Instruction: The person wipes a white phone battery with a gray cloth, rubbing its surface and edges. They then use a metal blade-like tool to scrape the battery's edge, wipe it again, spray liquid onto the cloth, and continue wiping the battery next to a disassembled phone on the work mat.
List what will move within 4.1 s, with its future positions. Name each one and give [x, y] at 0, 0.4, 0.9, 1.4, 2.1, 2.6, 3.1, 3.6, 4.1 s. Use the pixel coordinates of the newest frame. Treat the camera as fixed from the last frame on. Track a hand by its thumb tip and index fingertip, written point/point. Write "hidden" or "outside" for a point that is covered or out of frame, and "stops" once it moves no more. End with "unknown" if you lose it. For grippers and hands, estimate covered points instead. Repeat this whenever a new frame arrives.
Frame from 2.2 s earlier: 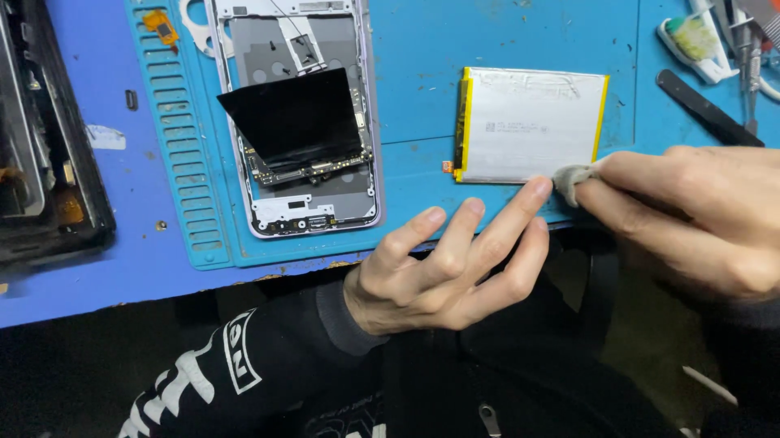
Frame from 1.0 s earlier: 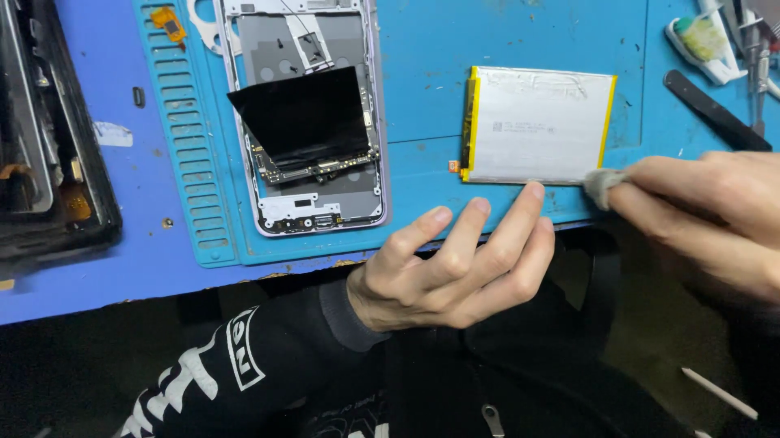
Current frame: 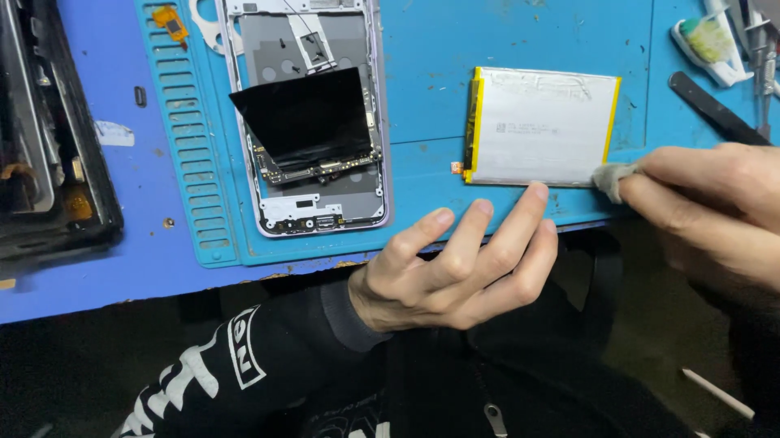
white phone battery with yellow edges: [541, 128] [530, 129] [532, 130] [533, 127] [549, 122] [564, 117] [557, 107] [555, 98] [568, 128]
gray cloth: [611, 180] [614, 178] [564, 144] [511, 174] [482, 171] [555, 183] [713, 152] [716, 151] [731, 193]
left hand: [517, 243]/[529, 225] [517, 244]/[535, 223] [516, 243]/[536, 222] [508, 245]/[534, 229] [522, 259]/[554, 241] [528, 257]/[554, 243] [549, 256]/[603, 163] [595, 266]/[647, 138] [586, 258]/[604, 171]
right hand: [635, 232]/[596, 222] [649, 201]/[631, 210] [635, 155]/[595, 133] [609, 231]/[546, 181] [561, 208]/[513, 172] [627, 221]/[572, 179] [727, 185]/[712, 148] [714, 178]/[726, 146] [713, 203]/[717, 190]

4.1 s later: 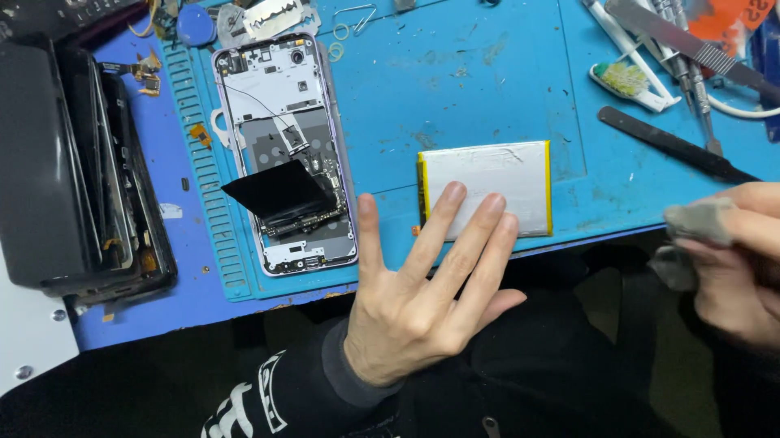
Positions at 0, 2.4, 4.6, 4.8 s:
white phone battery with yellow edges: [485, 191] [511, 178] stops
gray cloth: [692, 231] outside outside outside
left hand: [520, 290]/[508, 221] outside outside outside
right hand: [680, 241]/[677, 229] outside unknown

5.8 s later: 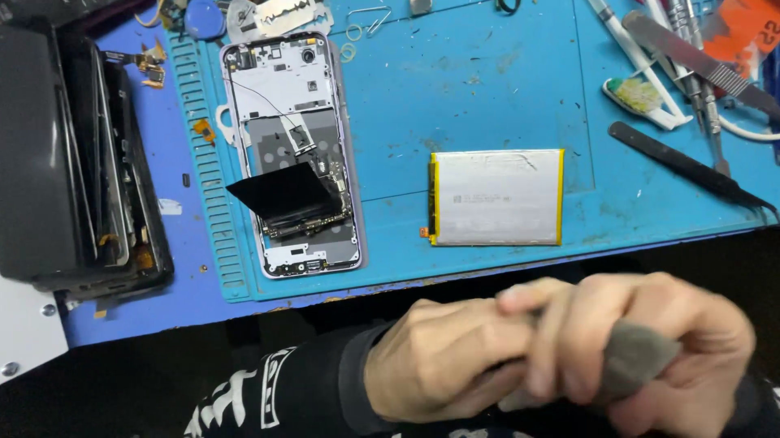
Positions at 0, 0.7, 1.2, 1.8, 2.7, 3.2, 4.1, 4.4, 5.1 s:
white phone battery with yellow edges: [496, 197] [499, 216] [491, 216] [508, 221] [514, 220] [516, 219] [527, 217] stops
gray cloth: [631, 356] [611, 229] [598, 231] [539, 221] [553, 230] [501, 229] [500, 231] [499, 233] [480, 237]
left hand: [530, 373]/[531, 345] [511, 260]/[493, 150] [461, 256]/[499, 218] [490, 296]/[513, 265] [489, 304]/[515, 268] [491, 325]/[518, 311] [495, 312]/[515, 282] stops
right hand: [617, 406]/[620, 379] [607, 244]/[596, 226] [610, 236]/[587, 220] [585, 239]/[556, 225] [574, 233]/[543, 221] [540, 224]/[516, 228] [527, 233]/[500, 230] [517, 231]/[494, 226] [519, 235]/[489, 228]

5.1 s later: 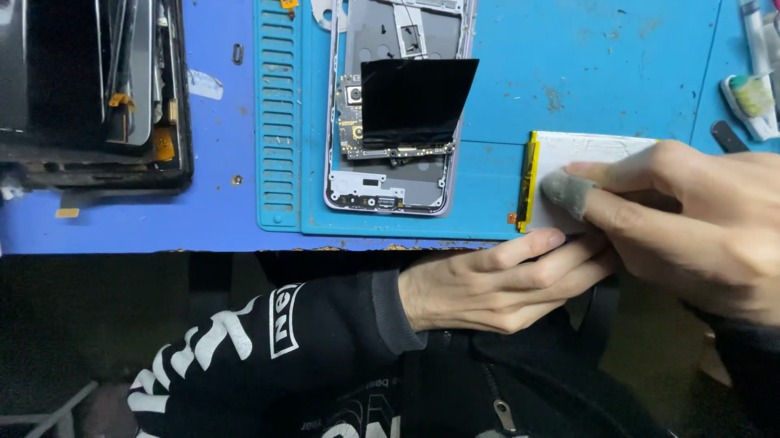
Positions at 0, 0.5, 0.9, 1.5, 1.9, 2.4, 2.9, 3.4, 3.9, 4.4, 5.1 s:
gray cloth: [567, 193] [562, 200] [558, 190] [560, 202] [661, 202] [627, 182] [634, 181] [648, 175] [649, 170] [652, 175] [641, 156]
left hand: [554, 281]/[594, 252] [555, 278]/[597, 255] [554, 275]/[595, 255] [554, 279]/[593, 253] [551, 270]/[589, 235] [550, 268]/[599, 234] [546, 268]/[600, 237] [548, 263]/[595, 237] [550, 263]/[602, 230] [552, 264]/[600, 230] [545, 267]/[599, 228]
right hand: [614, 198]/[589, 184] [610, 218]/[579, 189] [610, 232]/[559, 189] [612, 228]/[572, 184] [684, 235]/[653, 197] [654, 221]/[617, 182] [666, 186]/[635, 174] [662, 187]/[638, 174] [661, 185]/[637, 166] [660, 181]/[639, 176] [657, 161]/[635, 147]

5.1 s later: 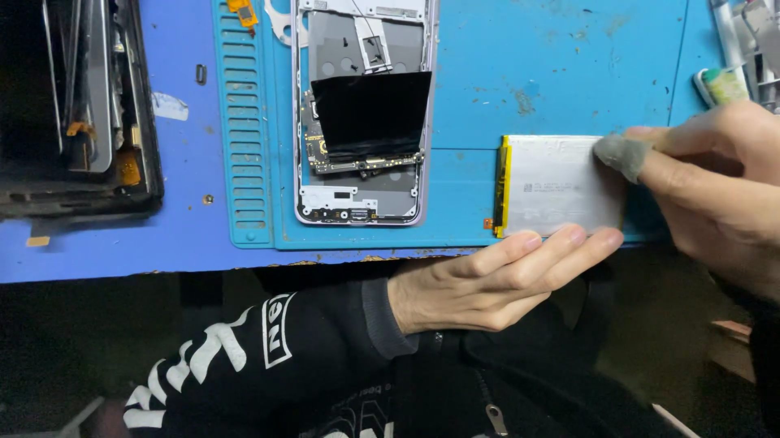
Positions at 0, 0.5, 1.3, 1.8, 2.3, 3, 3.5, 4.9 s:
gray cloth: [622, 156] [603, 152] [578, 163] [586, 172] [556, 172] [532, 157] [587, 183] [571, 165]
right hand: [639, 160]/[614, 147] [625, 158]/[594, 143] [617, 162]/[588, 154] [606, 179]/[573, 166] [596, 191]/[551, 164] [577, 168]/[534, 155] [618, 205]/[587, 182] [634, 181]/[592, 159]

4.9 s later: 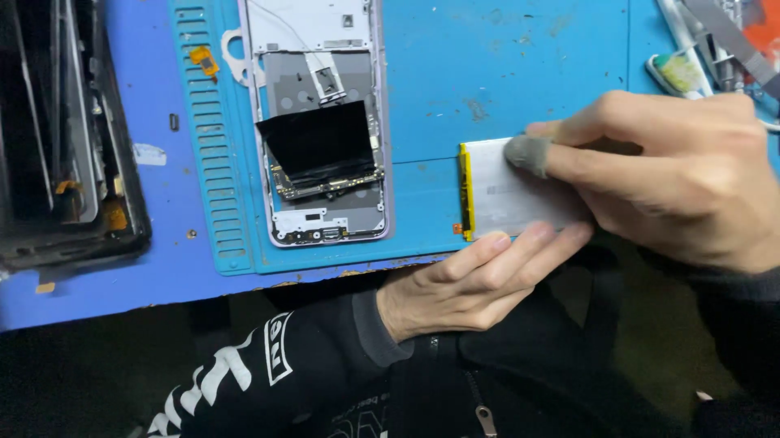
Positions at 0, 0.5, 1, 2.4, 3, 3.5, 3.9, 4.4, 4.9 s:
white phone battery with yellow edges: [526, 187] [526, 181] [567, 164] [567, 164] [567, 164] [567, 164] [567, 164] [569, 120] [536, 125]
gray cloth: [529, 155] [748, 151] hidden outside stops
silver tweezers: [741, 49] [741, 49] [741, 49] outside outside outside [769, 34] stops
metal blade tool: hidden [750, 54] [750, 54] [750, 54] [750, 54] [771, 48] outside outside outside
left hand: [512, 262]/[553, 226] [519, 263]/[515, 250] [579, 338]/[598, 331] outside/[614, 430] [562, 370]/[579, 362] [546, 385]/[554, 375] [649, 347]/[758, 335] [667, 200]/outside [618, 203]/[696, 133]
right hand: [598, 163]/[550, 147] [716, 172]/[712, 155] unknown

